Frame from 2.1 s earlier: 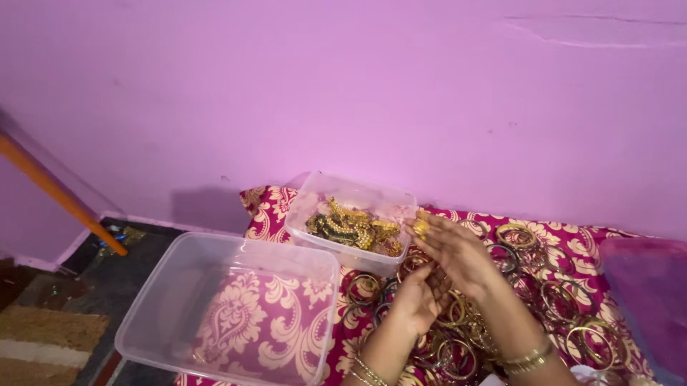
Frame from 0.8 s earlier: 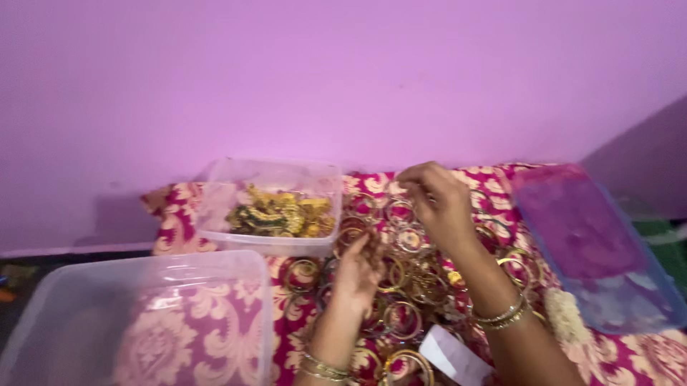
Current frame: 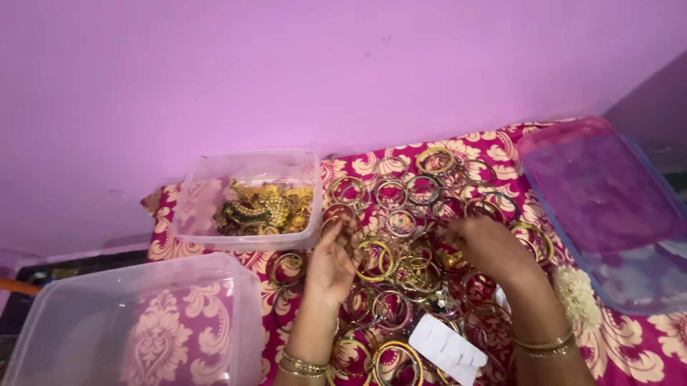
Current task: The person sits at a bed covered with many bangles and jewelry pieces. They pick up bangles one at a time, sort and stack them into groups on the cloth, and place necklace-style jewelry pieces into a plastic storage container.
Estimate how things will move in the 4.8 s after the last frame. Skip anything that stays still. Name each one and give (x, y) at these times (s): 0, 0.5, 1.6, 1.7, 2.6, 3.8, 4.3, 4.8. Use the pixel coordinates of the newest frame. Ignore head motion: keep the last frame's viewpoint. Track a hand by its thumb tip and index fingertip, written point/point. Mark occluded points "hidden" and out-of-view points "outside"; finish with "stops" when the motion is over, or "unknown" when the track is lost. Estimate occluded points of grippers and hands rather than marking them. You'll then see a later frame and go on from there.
gold ornate earring: (453, 259) hidden (420, 238) (418, 242) (400, 244) (393, 244) (390, 229) (374, 217)
left hand: (337, 225)/(344, 220) (343, 225)/(350, 220) (396, 248)/(407, 237) (400, 252)/(403, 231) (388, 239)/(390, 230) (382, 234)/(385, 227) (359, 222)/(364, 217) (347, 213)/(365, 216)
right hand: (459, 241)/(448, 239) (453, 258)/(449, 252) (429, 235)/(417, 232) (427, 235)/(416, 234) (419, 227)/(397, 235) (405, 252)/(389, 245) (406, 212)/(387, 221) (383, 202)/(371, 205)

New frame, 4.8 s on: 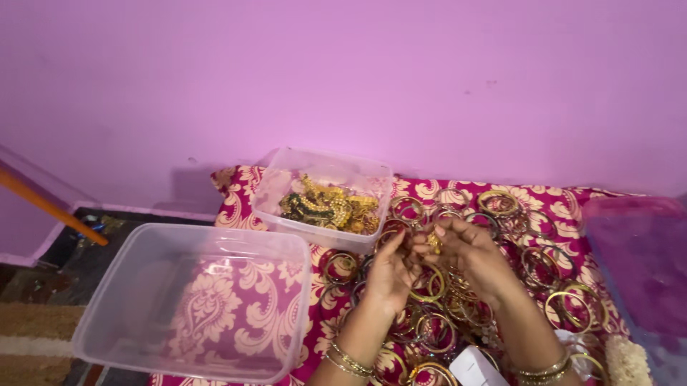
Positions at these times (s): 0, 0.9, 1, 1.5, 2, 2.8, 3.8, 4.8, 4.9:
left hand: (402, 232)/(418, 239) (408, 236)/(422, 234) (407, 238)/(421, 237) (418, 243)/(421, 232) (405, 241)/(409, 233) (414, 281)/(420, 279) (417, 264)/(423, 256) (434, 266)/(434, 255) (431, 268)/(430, 259)
right hand: (442, 230)/(428, 230) (365, 231)/(354, 232) (366, 229)/(352, 230) (432, 221)/(422, 215) (473, 254)/(463, 249) (466, 277)/(439, 261) (470, 270)/(453, 255) (464, 271)/(447, 260) (472, 272)/(455, 254)

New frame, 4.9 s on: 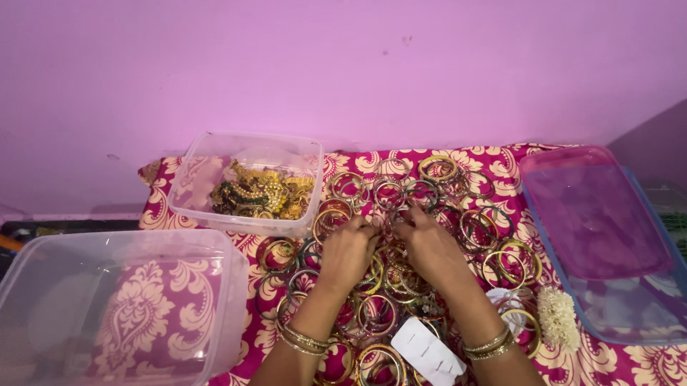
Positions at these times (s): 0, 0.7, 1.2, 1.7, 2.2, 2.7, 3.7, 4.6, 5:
small pale pendant on a chain: hidden hidden hidden (387, 222) (384, 219) (385, 217) (403, 218) (300, 175) (288, 162)
left hand: (376, 240)/(375, 230) (379, 243)/(373, 236) (380, 247)/(372, 239) (373, 229)/(373, 222) (375, 227)/(376, 215) (373, 222)/(373, 211) (376, 218)/(383, 210) (375, 222)/(369, 219) (381, 231)/(373, 220)
right hand: (415, 238)/(398, 223) (420, 234)/(413, 228) (404, 229)/(404, 221) (403, 228)/(405, 219) (395, 227)/(396, 221) (416, 221)/(410, 216) (420, 202)/(413, 204) (307, 149)/(303, 152) (287, 143)/(288, 143)

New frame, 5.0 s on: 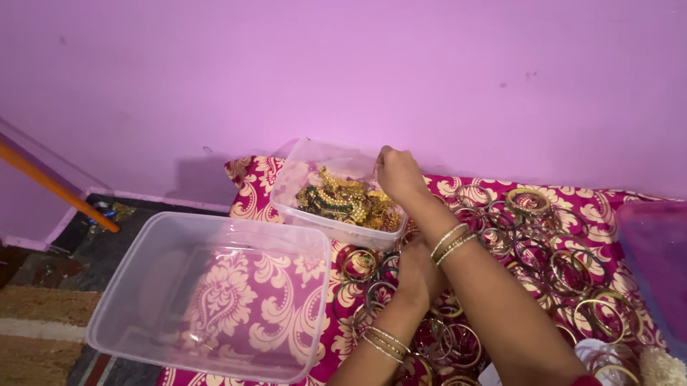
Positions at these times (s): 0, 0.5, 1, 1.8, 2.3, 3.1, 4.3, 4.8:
thin gold chain ornament: hidden hidden hidden hidden (437, 229) (468, 238) (451, 242) (477, 236)
left hand: (458, 259)/(449, 246) (430, 243)/(433, 232) (426, 239)/(429, 227) (434, 248)/(429, 234) (435, 243)/(429, 232) (450, 251)/(450, 242) (432, 233)/(436, 210) (464, 287)/(469, 254)
right hand: (377, 160)/(377, 160) (410, 174)/(411, 171) (479, 251)/(474, 247) (452, 247)/(451, 240) (447, 225)/(440, 209) (488, 234)/(482, 231) (451, 246)/(444, 254) (489, 231)/(482, 234)

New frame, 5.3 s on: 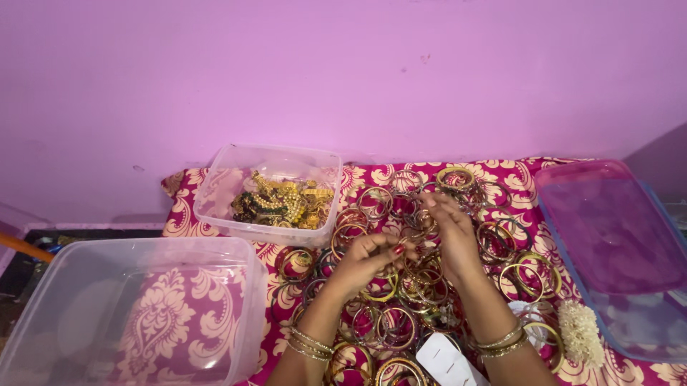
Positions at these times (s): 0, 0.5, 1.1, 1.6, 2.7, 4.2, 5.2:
thin gold chain ornament: (420, 231) (400, 237) (424, 222) (347, 185) hidden hidden hidden
left hand: (398, 253)/(408, 246) (394, 242)/(394, 236) (390, 230)/(387, 226) (405, 243)/(402, 231) (390, 240)/(388, 231) (412, 283)/(407, 268) (414, 282)/(415, 278)
right hand: (432, 203)/(419, 199) (401, 219)/(394, 223) (440, 202)/(430, 203) (352, 176)/(346, 174) (307, 187)/(297, 180) (442, 270)/(440, 252) (437, 311)/(440, 303)

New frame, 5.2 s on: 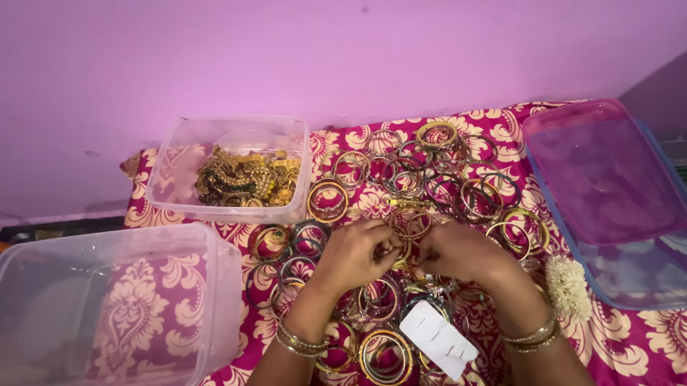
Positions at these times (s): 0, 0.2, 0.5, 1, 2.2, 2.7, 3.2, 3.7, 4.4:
gold pendant necklace: hidden hidden (410, 265) (410, 257) (417, 254) (421, 264) (388, 231) (360, 228) (361, 221)
left hand: (397, 248)/(398, 244) (396, 272)/(395, 251) (394, 262)/(394, 248) (396, 253)/(401, 244) (405, 263)/(405, 257) (415, 273)/(418, 260) (386, 240)/(382, 237) (351, 209)/(348, 205) (342, 208)/(335, 213)
right hand: (423, 274)/(426, 266) (420, 283)/(427, 271) (423, 279)/(427, 268) (429, 258)/(432, 259) (436, 238)/(429, 230) (451, 218)/(448, 207) (431, 198)/(434, 192) (384, 225)/(384, 225) (421, 197)/(423, 211)

